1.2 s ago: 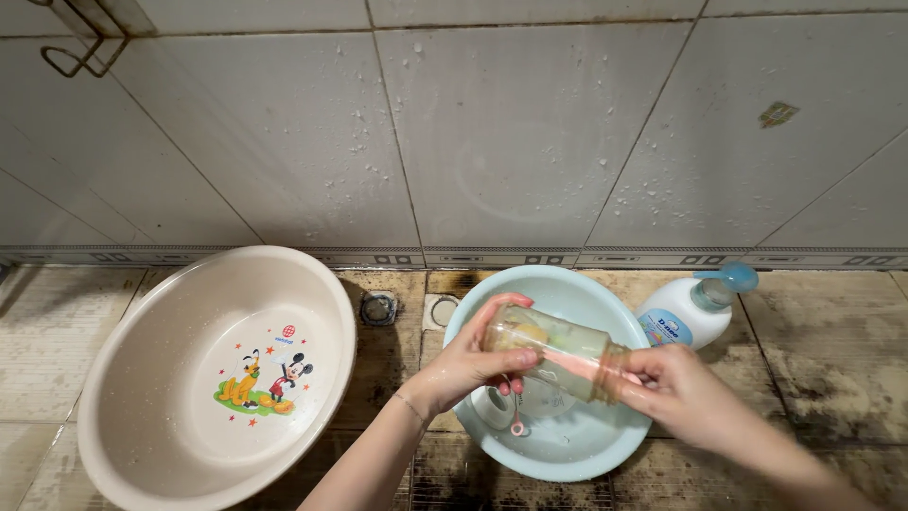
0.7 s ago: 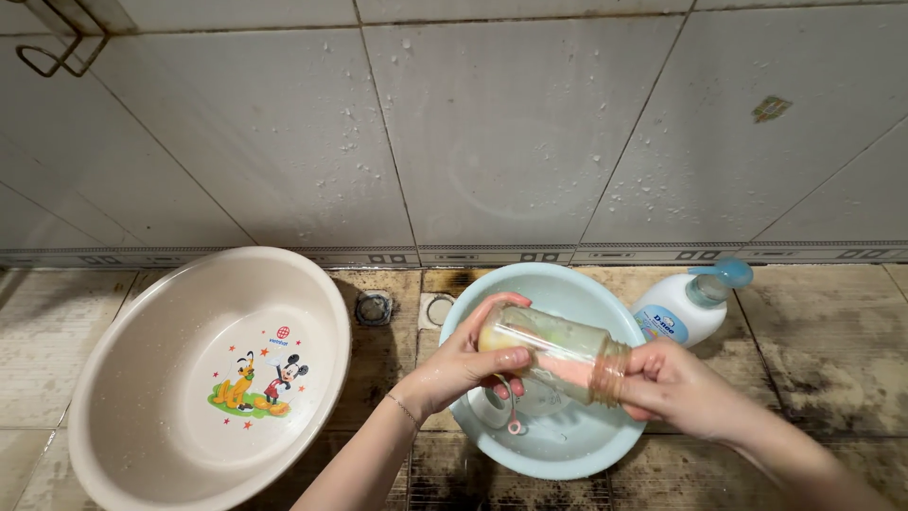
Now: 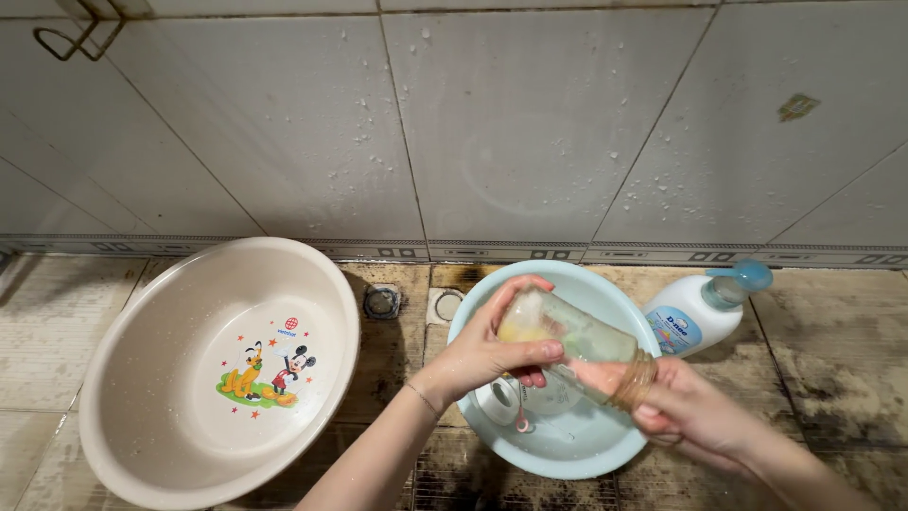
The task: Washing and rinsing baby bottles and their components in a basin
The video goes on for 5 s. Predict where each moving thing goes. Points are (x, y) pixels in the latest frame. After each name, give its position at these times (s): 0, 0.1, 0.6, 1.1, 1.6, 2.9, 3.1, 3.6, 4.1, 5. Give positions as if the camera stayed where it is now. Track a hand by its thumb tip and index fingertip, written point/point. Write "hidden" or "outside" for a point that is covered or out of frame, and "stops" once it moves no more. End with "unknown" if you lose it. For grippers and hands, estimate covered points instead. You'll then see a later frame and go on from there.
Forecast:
clear baby bottle: (576, 345) (577, 348) (579, 331) (561, 326) (557, 317) (578, 302) (566, 306) (558, 309) (545, 307) (541, 308)
pink-handled sponge bottle brush: (592, 370) (597, 370) (594, 359) (580, 360) (580, 343) (602, 348) (596, 342) (593, 358) (614, 369) (582, 362)
left hand: (557, 350)/(551, 292) (557, 348)/(549, 298) (547, 314)/(532, 279) (557, 298)/(565, 293) (552, 295)/(556, 283) (544, 306)/(578, 300) (569, 300)/(580, 292) (575, 321)/(585, 294) (552, 319)/(571, 277) (570, 314)/(570, 295)
right hand: (621, 373)/(581, 358) (609, 382)/(582, 361) (623, 384)/(602, 374) (598, 387)/(577, 357) (608, 375)/(582, 366) (625, 373)/(605, 362) (608, 373)/(602, 342) (602, 374)/(595, 360) (636, 370)/(608, 374) (604, 374)/(575, 361)

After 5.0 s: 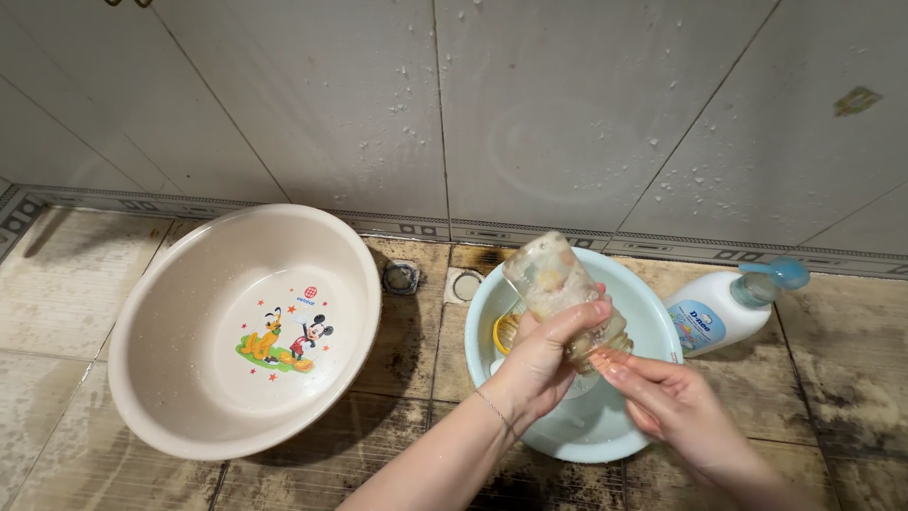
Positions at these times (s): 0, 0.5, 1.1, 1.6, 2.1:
clear baby bottle: (567, 301) (578, 296) (601, 305) (588, 309) (569, 305)
pink-handled sponge bottle brush: (602, 359) (629, 364) (641, 350) (618, 354) (621, 364)
left hand: (600, 308)/(597, 291) (605, 304)/(606, 286) (616, 326)/(633, 288) (605, 305)/(610, 298) (575, 303)/(594, 277)
right hand: (624, 373)/(594, 358) (639, 372)/(610, 368) (650, 362)/(633, 365) (639, 376)/(628, 362) (639, 386)/(601, 366)

